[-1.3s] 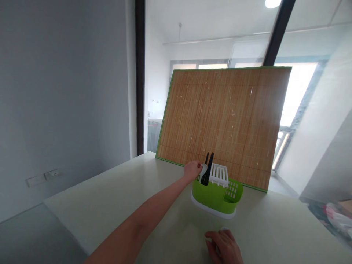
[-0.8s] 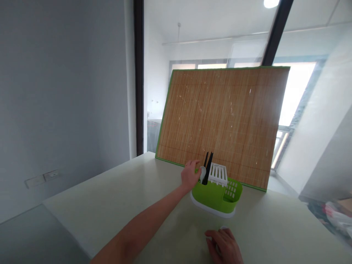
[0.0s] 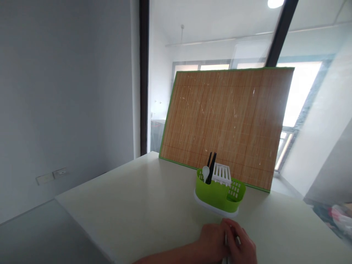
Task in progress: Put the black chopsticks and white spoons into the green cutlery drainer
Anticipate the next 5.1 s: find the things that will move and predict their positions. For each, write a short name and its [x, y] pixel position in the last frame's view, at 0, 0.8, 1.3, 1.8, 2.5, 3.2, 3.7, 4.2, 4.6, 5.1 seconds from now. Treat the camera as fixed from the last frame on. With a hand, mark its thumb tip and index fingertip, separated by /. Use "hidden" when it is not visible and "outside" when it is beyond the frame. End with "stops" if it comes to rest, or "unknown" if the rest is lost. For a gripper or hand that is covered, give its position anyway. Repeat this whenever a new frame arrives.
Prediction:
white spoon: [226, 247] [219, 228] [197, 250] [210, 218] [206, 181] [202, 174] stops
white spoon: [227, 229] [227, 229] [227, 229] [227, 229] [227, 229] [227, 229] [227, 229] [214, 234] [213, 229] [217, 231]
left hand: [235, 246]/[232, 237] [213, 213]/[216, 212] [213, 222]/[215, 217] [213, 199]/[214, 199] [202, 171]/[203, 169] [202, 167]/[201, 168] [210, 185]/[211, 180] [213, 220]/[213, 212] [212, 208]/[211, 213] [213, 212]/[216, 208]
right hand: [227, 230]/[224, 222] [216, 234]/[217, 229] [211, 241]/[209, 241] [211, 236]/[215, 233] [208, 242]/[209, 247] [209, 241]/[211, 247] [209, 244]/[209, 248] [206, 255]/[204, 257] [210, 239]/[214, 243] [210, 238]/[214, 244]

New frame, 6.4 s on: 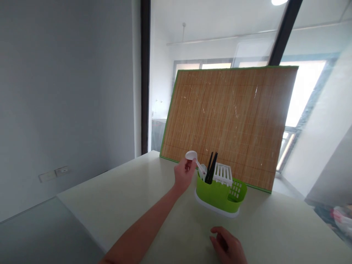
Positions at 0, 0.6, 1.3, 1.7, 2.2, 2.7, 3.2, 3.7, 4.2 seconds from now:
green cutlery drainer: [221, 194] [221, 194] [221, 194] [221, 194] [221, 194] [218, 191] [233, 196] [283, 209] [299, 212]
white spoon: [196, 163] [203, 169] [274, 187] stops
left hand: [194, 161]/[193, 165] [201, 171]/[199, 174] [200, 175]/[200, 173] [207, 227]/[206, 227] [207, 227]/[205, 227] stops
right hand: [212, 238]/[211, 234] [212, 239]/[210, 238] [212, 239]/[210, 239] [212, 240]/[211, 243] [227, 220]/[226, 213] [230, 202]/[232, 205] [248, 206]/[250, 209] [307, 226]/[305, 227] [328, 234]/[326, 225]

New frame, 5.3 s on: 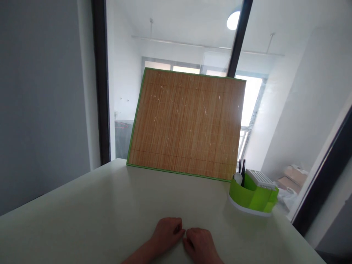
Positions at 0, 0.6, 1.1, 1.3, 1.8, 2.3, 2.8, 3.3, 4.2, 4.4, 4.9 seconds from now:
green cutlery drainer: [253, 195] [253, 195] [253, 195] [253, 195] [253, 197] [213, 199] [193, 201] stops
white spoon: hidden hidden hidden hidden hidden hidden hidden hidden [175, 178] [160, 163] [71, 237]
white spoon: hidden hidden hidden hidden hidden hidden hidden hidden [174, 178] [160, 163] [71, 239]
white spoon: [238, 179] [238, 179] [238, 179] [238, 179] [238, 179] [238, 179] [238, 179] [220, 178] [175, 175] [161, 162] [68, 242]
left hand: [182, 231]/[179, 233] [184, 226]/[180, 229] [238, 197]/[237, 192] [251, 193]/[251, 182] [246, 193]/[241, 192] [200, 194]/[197, 192] [178, 196]/[178, 193] [181, 182]/[178, 173] [180, 168]/[176, 163] [166, 152]/[161, 148] [99, 218]/[109, 199]
right hand: [188, 239]/[189, 243] [189, 238]/[189, 242] [186, 239]/[187, 240] [185, 239]/[185, 239] [183, 238]/[182, 234] [186, 240]/[187, 242] [188, 239]/[190, 245] stops

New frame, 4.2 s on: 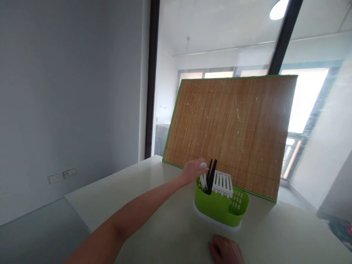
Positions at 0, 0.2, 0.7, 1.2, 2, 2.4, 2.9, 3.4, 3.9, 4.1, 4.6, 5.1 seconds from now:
bunch of black chopsticks: [211, 177] [211, 177] [211, 177] [211, 177] [211, 177] [209, 176] [207, 177] [173, 154] [116, 193] [110, 199] [110, 200] [107, 203]
white spoon: [203, 177] [191, 161] [129, 203] stops
white spoon: [202, 177] [191, 161] [129, 205] [130, 209] stops
white spoon: [203, 175] [192, 160] [129, 205] [130, 209] [131, 211] stops
left hand: [208, 169]/[204, 164] [196, 152]/[192, 148] [144, 197]/[151, 185] [147, 201]/[149, 193] [199, 167]/[195, 163] [216, 167]/[215, 166] [212, 172]/[209, 179] [179, 143]/[179, 149] [129, 185]/[126, 189] [129, 189]/[126, 190] [132, 187]/[127, 185] [233, 228]/[231, 222]

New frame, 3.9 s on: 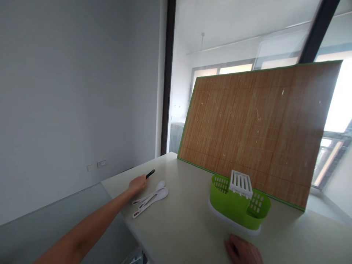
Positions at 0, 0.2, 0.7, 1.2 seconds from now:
bunch of black chopsticks: [139, 183] [134, 188] [134, 188] [134, 191]
left hand: [149, 177]/[146, 180] [149, 181]/[147, 181] [152, 179]/[147, 176] [251, 229]/[249, 223]

